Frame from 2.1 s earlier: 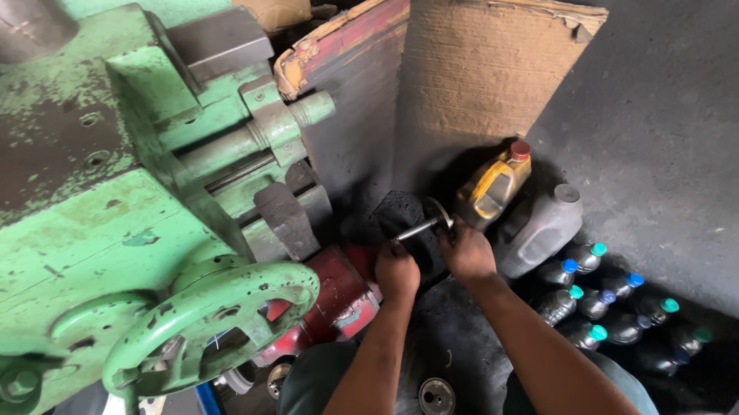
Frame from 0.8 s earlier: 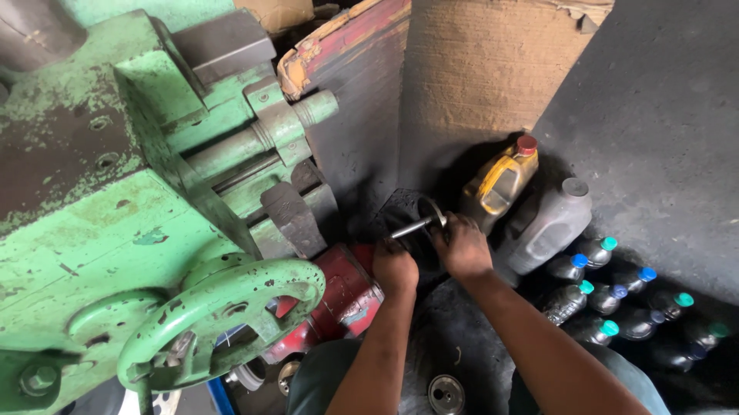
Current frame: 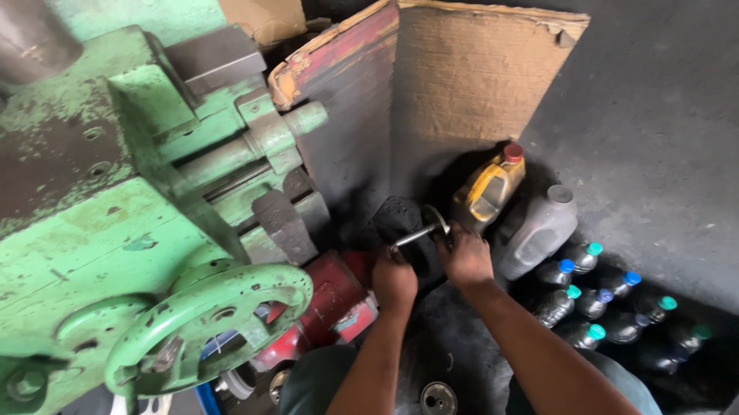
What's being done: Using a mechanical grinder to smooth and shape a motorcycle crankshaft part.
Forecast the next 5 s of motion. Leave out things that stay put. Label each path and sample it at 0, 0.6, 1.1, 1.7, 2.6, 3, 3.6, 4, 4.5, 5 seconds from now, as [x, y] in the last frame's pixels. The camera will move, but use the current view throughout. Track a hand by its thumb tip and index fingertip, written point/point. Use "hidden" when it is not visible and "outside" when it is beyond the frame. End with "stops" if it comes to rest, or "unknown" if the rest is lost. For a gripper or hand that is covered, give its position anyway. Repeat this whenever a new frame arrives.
steel crankshaft part with shaft and round disc: [420, 232] [442, 254] [448, 265] [439, 267] [423, 280] [426, 283] [433, 284] [440, 283] [438, 272] [432, 272]
left hand: [396, 248]/[397, 250] [418, 268]/[415, 273] [438, 253]/[433, 265] [420, 271]/[413, 276] [406, 268]/[406, 266] [412, 274]/[410, 276] [415, 280]/[413, 282] [420, 284]/[420, 285] [428, 290]/[423, 294] [428, 293]/[415, 296]
right hand: [437, 239]/[447, 226] [462, 247]/[472, 239] [471, 257]/[476, 261] [457, 270]/[466, 267] [439, 283]/[445, 295] [444, 286]/[447, 300] [450, 288]/[456, 300] [455, 287]/[468, 296] [454, 276]/[460, 264] [447, 276]/[453, 255]

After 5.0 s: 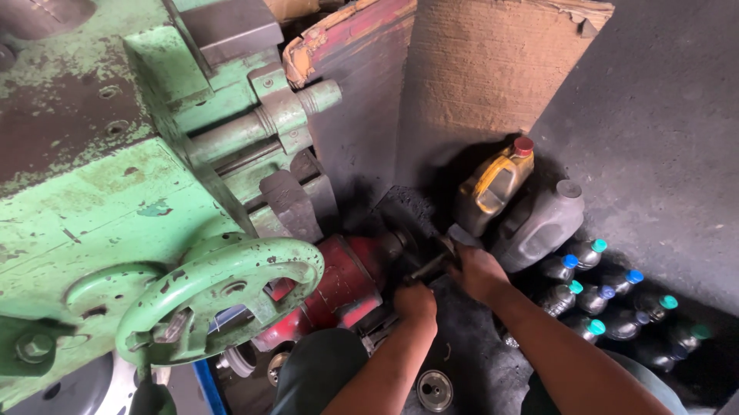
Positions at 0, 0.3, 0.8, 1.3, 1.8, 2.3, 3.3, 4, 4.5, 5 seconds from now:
steel crankshaft part with shaft and round disc: [432, 263] [423, 244] [427, 243] [423, 231] [432, 251] [442, 261] [446, 264] [435, 242] [432, 261] [431, 236]
left hand: [426, 283]/[413, 286] [399, 257]/[408, 260] [408, 256]/[413, 257] [401, 239]/[405, 241] [410, 253]/[421, 263] [420, 273]/[419, 279] [426, 259]/[424, 273] [417, 242]/[420, 253] [410, 258]/[407, 264] [407, 234]/[409, 241]
right hand: [447, 267]/[454, 246] [437, 251]/[450, 230] [442, 240]/[456, 225] [438, 232]/[451, 227] [440, 263]/[451, 239] [450, 276]/[450, 259] [463, 276]/[464, 271] [447, 256]/[452, 242] [441, 269]/[448, 266] [445, 251]/[453, 239]

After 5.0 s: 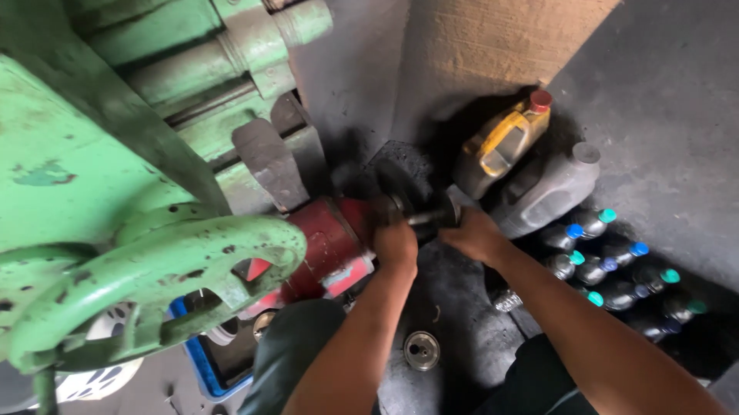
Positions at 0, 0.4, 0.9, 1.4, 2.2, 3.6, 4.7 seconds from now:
steel crankshaft part with shaft and round disc: [427, 217] [426, 207] [425, 227] [416, 218] [431, 211] [434, 187] [430, 338]
left hand: [401, 214]/[402, 221] [402, 211]/[406, 220] [408, 234]/[403, 239] [392, 223]/[400, 229] [403, 216]/[412, 231] [402, 189]/[402, 187] [426, 328]/[422, 329]
right hand: [442, 234]/[451, 221] [443, 217]/[449, 198] [442, 238]/[446, 225] [427, 235]/[431, 228] [446, 226]/[459, 220] [443, 214]/[446, 195] [485, 197]/[475, 188]

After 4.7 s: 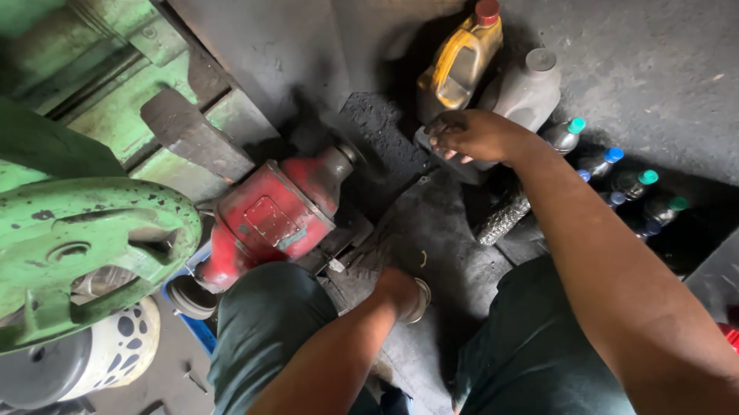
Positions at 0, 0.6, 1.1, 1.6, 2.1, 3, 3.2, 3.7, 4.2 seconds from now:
steel crankshaft part with shaft and holed round disc: [252, 298] [252, 298] [252, 298] [252, 298] [252, 298] [233, 327] [235, 327] [163, 353] [109, 355]
left hand: [411, 289]/[409, 291] [420, 274]/[413, 273] [207, 359]/[207, 343] [251, 312]/[241, 316] [243, 303]/[239, 306] [233, 334]/[229, 336] [222, 339]/[229, 345] [170, 381]/[191, 368] [108, 389]/[147, 368]
right hand: [438, 142]/[430, 135] [434, 141]/[427, 135] [442, 150]/[444, 143] unknown

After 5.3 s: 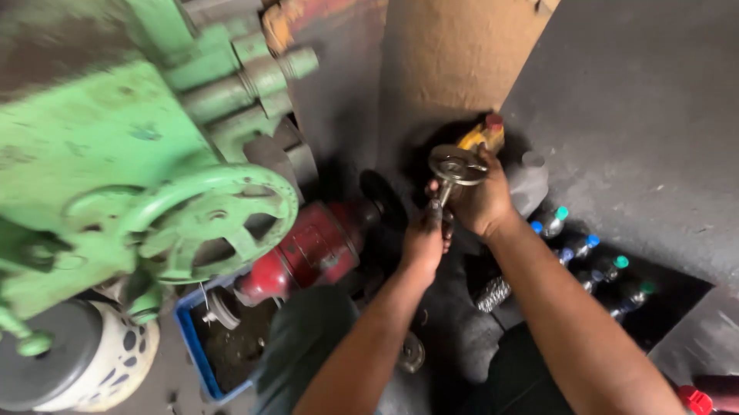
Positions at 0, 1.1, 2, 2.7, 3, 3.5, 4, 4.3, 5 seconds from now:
steel crankshaft part with shaft and holed round disc: [454, 173] [437, 232] [429, 237] [437, 248] [430, 236] [432, 240] [439, 238] [438, 228] [438, 230]
left hand: [440, 203]/[454, 220] [423, 237]/[435, 229] [427, 246]/[435, 238] [427, 253]/[431, 246] [425, 253]/[431, 250] [427, 253]/[432, 249] [434, 246]/[437, 242] [434, 243]/[439, 241] [431, 244]/[432, 235]
right hand: [485, 144]/[437, 150] [444, 204]/[442, 223] [441, 210]/[439, 232] [446, 216]/[441, 237] [438, 212]/[427, 226] [435, 215]/[430, 233] [448, 207]/[448, 227] [448, 204]/[439, 219] [451, 202]/[444, 226]

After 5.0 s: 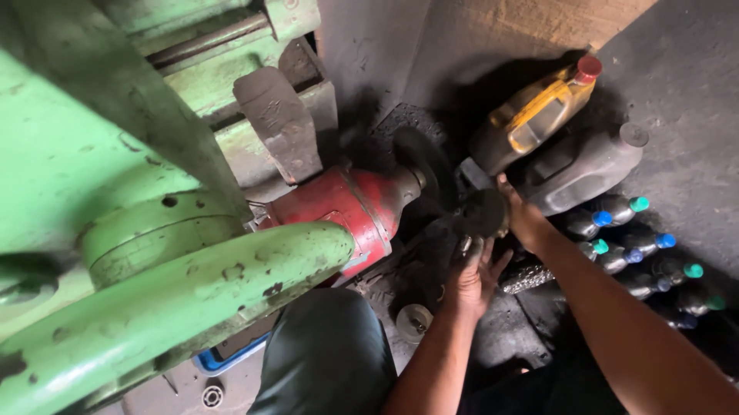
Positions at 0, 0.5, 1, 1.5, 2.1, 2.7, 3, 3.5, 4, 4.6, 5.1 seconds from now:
steel crankshaft part with shaft and holed round disc: [483, 216] [474, 217] [471, 218] [472, 213] [481, 219] [489, 211] [476, 214] [476, 218] [486, 212] [569, 236] [649, 301]
left hand: [475, 239]/[474, 221] [471, 239]/[470, 223] [467, 237]/[467, 227] [466, 237]/[470, 220] [470, 239]/[477, 215] [479, 240]/[482, 221] [466, 235]/[475, 238] [470, 231]/[474, 224] [476, 222]/[481, 221] [588, 343]/[579, 267] [627, 388]/[648, 314]
right hand: [506, 179]/[487, 206] [496, 185]/[476, 204] [493, 184]/[469, 203] [494, 182]/[476, 198] [499, 180]/[479, 203] [503, 179]/[483, 204] [487, 184]/[478, 203] [494, 182]/[486, 204] [507, 172]/[484, 187] [644, 199]/[571, 179] outside

